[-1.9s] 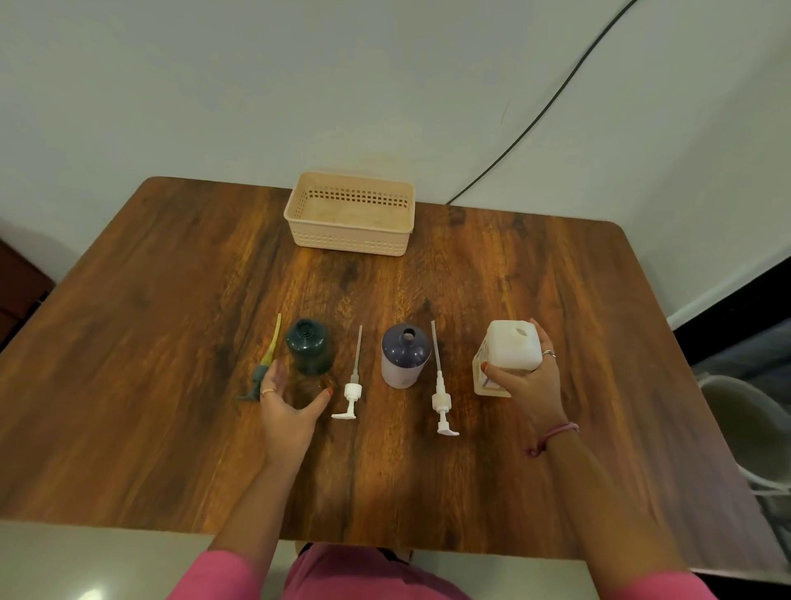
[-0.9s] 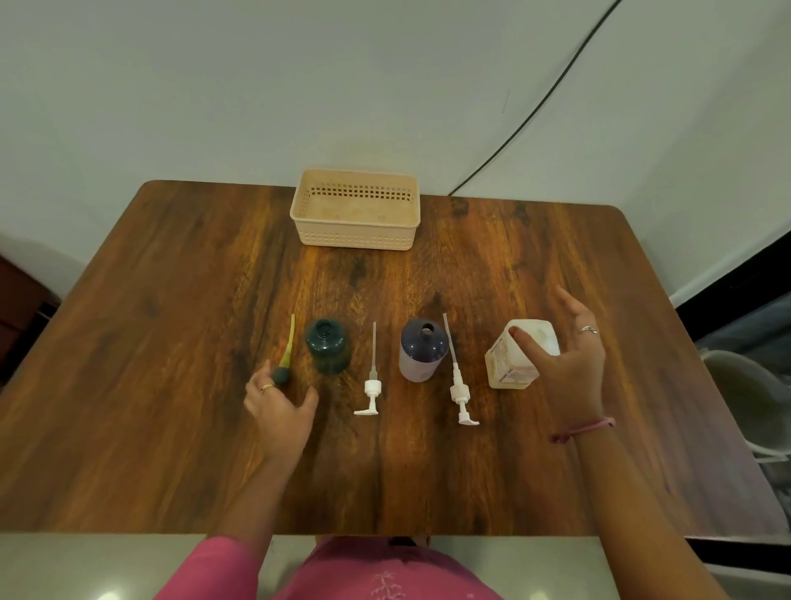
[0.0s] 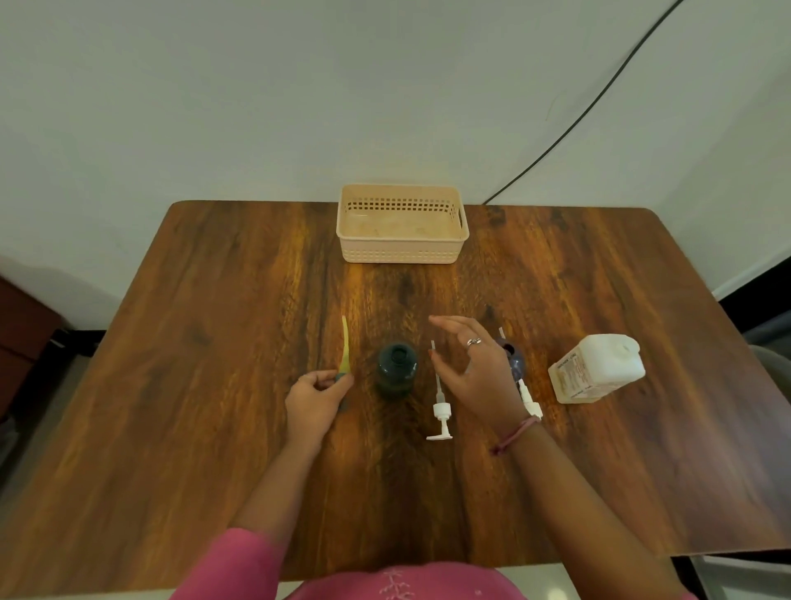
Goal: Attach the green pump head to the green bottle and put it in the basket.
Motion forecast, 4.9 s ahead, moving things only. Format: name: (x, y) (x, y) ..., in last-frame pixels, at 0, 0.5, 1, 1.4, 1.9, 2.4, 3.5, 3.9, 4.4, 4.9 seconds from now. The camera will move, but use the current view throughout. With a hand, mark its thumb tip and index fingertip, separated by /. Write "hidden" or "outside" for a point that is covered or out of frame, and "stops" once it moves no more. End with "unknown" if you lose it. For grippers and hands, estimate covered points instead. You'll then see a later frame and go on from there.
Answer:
green pump head with yellow tube: (344, 366) (398, 294) (457, 280) (474, 271) (471, 243) (483, 55) outside outside outside outside
green bottle: (397, 369) (397, 369) (397, 369) (397, 365) (384, 341) (374, 247) (369, 117) (370, 109) (372, 113) (379, 129)
left hand: (350, 374)/(342, 374) (399, 333)/(369, 310) (393, 395)/(370, 339) (414, 395)/(392, 348) (410, 366)/(380, 326) (407, 272)/(360, 223) (415, 142)/(353, 83) (417, 132)/(355, 73) (423, 132)/(357, 76) (430, 152)/(367, 91)
right hand: (432, 351)/(429, 316) (386, 339)/(374, 311) (443, 290)/(451, 259) (454, 279)/(463, 255) (458, 253)/(463, 231) (465, 40)/(483, 31) outside outside outside (382, 33)/outside

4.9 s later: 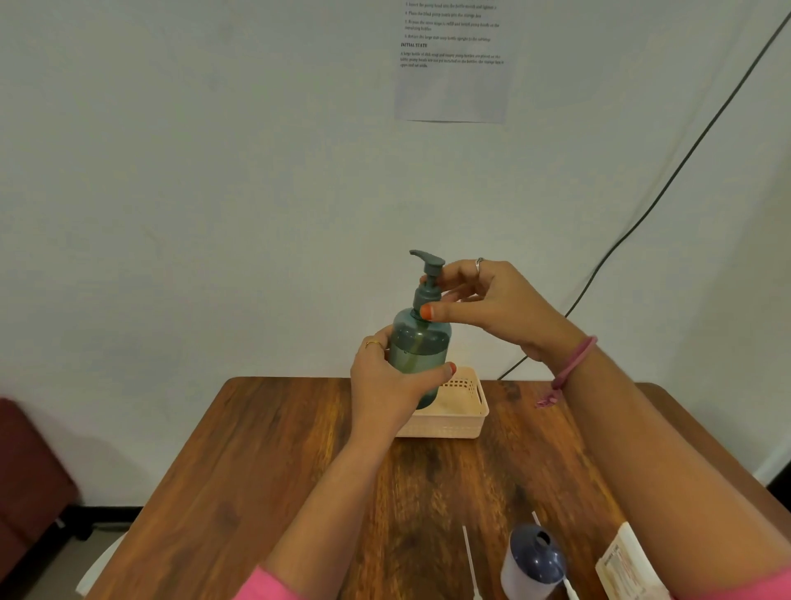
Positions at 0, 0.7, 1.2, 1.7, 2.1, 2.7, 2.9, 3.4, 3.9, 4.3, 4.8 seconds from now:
green pump head with yellow tube: (430, 278) (429, 292) (427, 292) (430, 295) (434, 297) (429, 306) (428, 308) (421, 315) (432, 300) (435, 304) (440, 310)
green bottle: (419, 351) (417, 360) (413, 359) (416, 360) (420, 360) (416, 367) (416, 368) (410, 369) (417, 369) (419, 372) (422, 377)
left hand: (455, 367)/(410, 327) (451, 374)/(406, 335) (449, 375)/(404, 334) (454, 373)/(405, 335) (456, 374)/(408, 336) (451, 377)/(405, 342) (451, 380)/(403, 345) (446, 385)/(397, 346) (442, 390)/(404, 347) (455, 391)/(415, 357) (454, 405)/(404, 359)
right hand: (424, 309)/(422, 283) (416, 321)/(414, 292) (417, 317)/(418, 292) (408, 324)/(417, 306) (410, 325)/(420, 305) (406, 331)/(407, 310) (407, 331)/(405, 314) (398, 334)/(402, 320) (411, 319)/(414, 308) (405, 319)/(417, 318) (408, 324)/(424, 320)

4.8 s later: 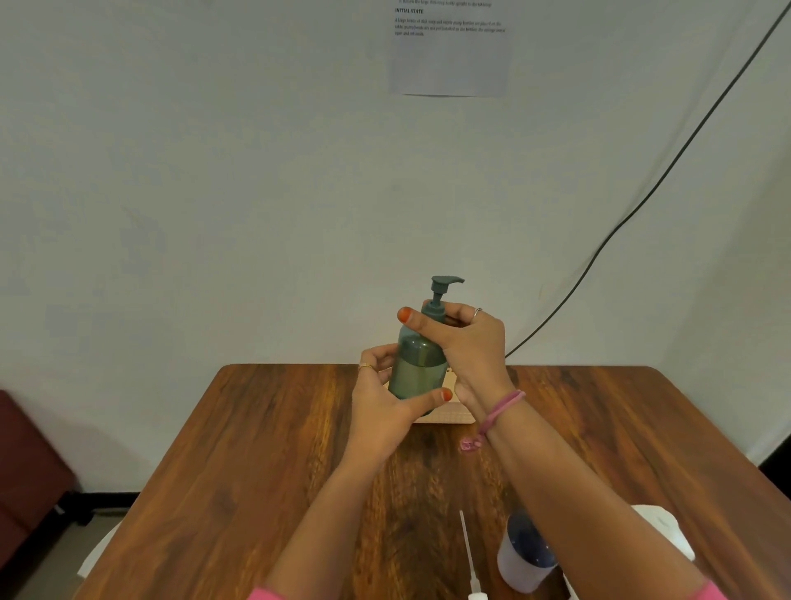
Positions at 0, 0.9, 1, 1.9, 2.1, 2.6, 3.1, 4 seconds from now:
green pump head with yellow tube: (438, 296) (436, 302) (437, 304) (435, 315) (427, 309) (412, 330) (400, 352) (397, 353)
green bottle: (419, 365) (426, 372) (427, 373) (421, 365) (413, 357) (405, 362) (395, 378) (396, 381)
left hand: (452, 393)/(400, 346) (449, 403)/(414, 358) (449, 404)/(417, 359) (436, 397)/(409, 351) (425, 393)/(389, 351) (364, 430)/(362, 416) (353, 443)/(353, 429) (368, 484)/(368, 466)
right hand: (404, 310)/(421, 306) (428, 326)/(416, 317) (427, 327)/(418, 318) (398, 369)/(432, 335) (392, 357)/(422, 326) (390, 361)/(411, 344) (381, 380)/(398, 369) (424, 433)/(423, 415)

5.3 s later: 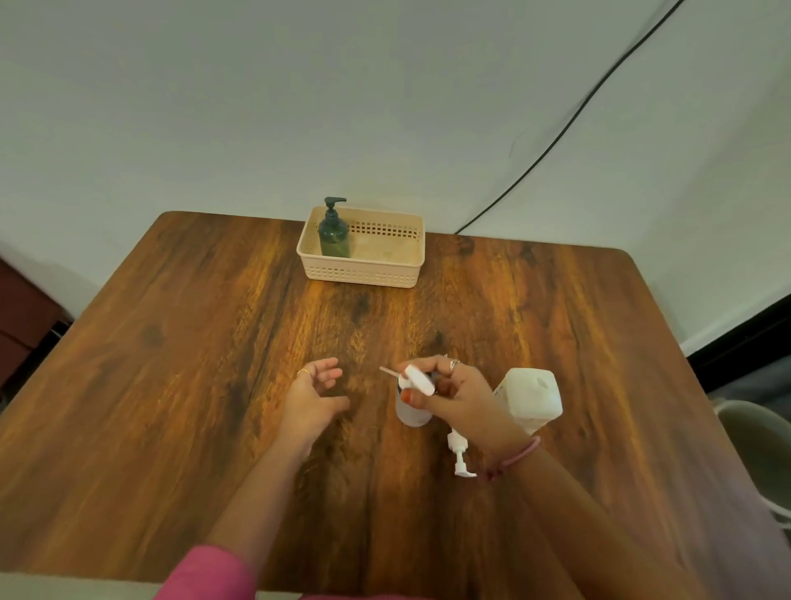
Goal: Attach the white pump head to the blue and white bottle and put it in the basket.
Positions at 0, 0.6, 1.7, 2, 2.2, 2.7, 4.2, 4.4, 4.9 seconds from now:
short white pump head: (412, 379) (490, 304) (525, 154) (534, 148) (533, 145) (537, 140) (538, 157) (544, 166) (540, 171)
blue and white bottle: (413, 407) (420, 392) (470, 268) (491, 250) (495, 243) (492, 236) (493, 251) stops
left hand: (358, 404)/(343, 365) (442, 419)/(410, 373) (506, 281)/(448, 219) (528, 257)/(467, 192) (534, 248)/(470, 183) (537, 243)/(469, 177) (539, 262)/(471, 197) (540, 267)/(472, 200) (541, 268)/(470, 206)
right hand: (412, 388)/(405, 367) (494, 305)/(486, 282) (530, 151)/(512, 127) (540, 147)/(517, 125) (537, 145)/(515, 126) (535, 166)/(519, 125) (540, 182)/(520, 154) (532, 188)/(520, 171) (535, 198)/(525, 158)

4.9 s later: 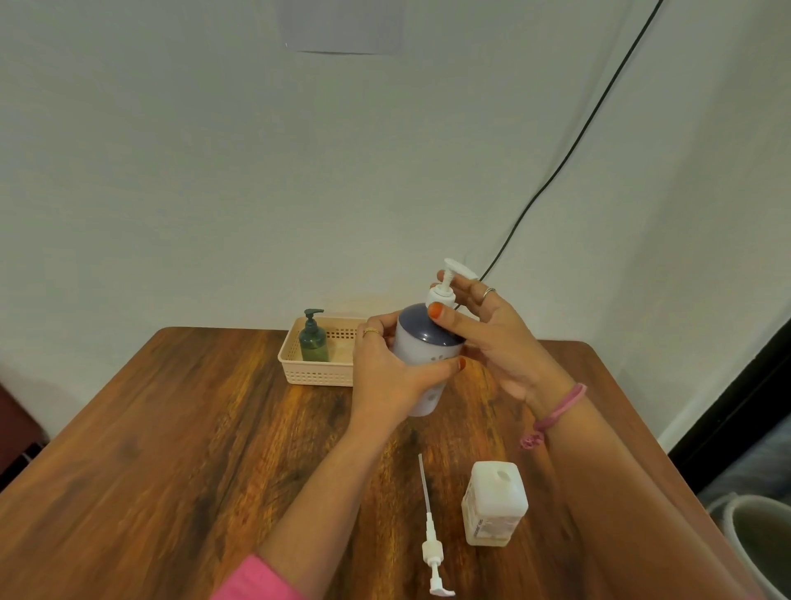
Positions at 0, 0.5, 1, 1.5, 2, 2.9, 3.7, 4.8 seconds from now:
short white pump head: (444, 288) (438, 288) (430, 283) (399, 270) (383, 267) (359, 271) (373, 306) (367, 319)
blue and white bottle: (425, 354) (421, 353) (412, 353) (382, 336) (364, 328) (350, 319) (366, 329) (366, 345)
left hand: (460, 361)/(403, 315) (457, 357)/(398, 315) (428, 404)/(405, 346) (410, 378)/(365, 333) (398, 366)/(339, 327) (369, 340)/(327, 316) (325, 356)/(325, 350) (338, 400)/(342, 392)
right hand: (436, 309)/(435, 279) (424, 304)/(421, 291) (421, 294)/(411, 283) (391, 284)/(387, 274) (356, 316)/(395, 269) (330, 331)/(364, 296) (354, 339)/(377, 319) (378, 362)/(388, 347)

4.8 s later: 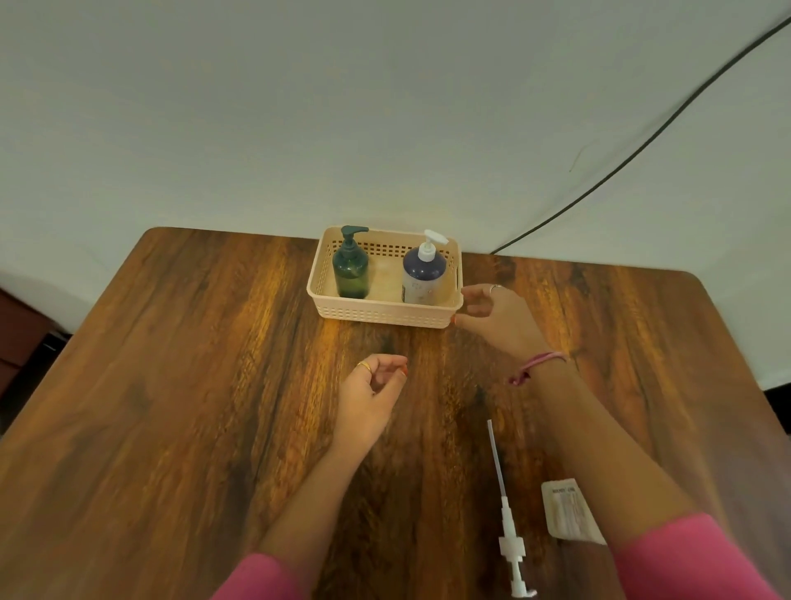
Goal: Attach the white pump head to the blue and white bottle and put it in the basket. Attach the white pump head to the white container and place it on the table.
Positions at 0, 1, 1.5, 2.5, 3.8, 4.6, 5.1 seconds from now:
long white pump head: (510, 538) (510, 525) (589, 530) outside (571, 285) (560, 251) (570, 289)
white rectangular container: (570, 512) (570, 512) (570, 512) (565, 474) (480, 393) (472, 376) (471, 376)
left hand: (401, 371)/(405, 361) (484, 515)/(489, 498) (479, 499)/(475, 463) (604, 521)/(553, 440) (540, 457)/(449, 330) (534, 428)/(447, 301) (529, 431)/(446, 311)
right hand: (451, 315)/(462, 291) (527, 560)/(496, 540) (598, 550)/(583, 513) outside (557, 347)/(550, 272) (533, 306)/(532, 250) (534, 365)/(532, 259)

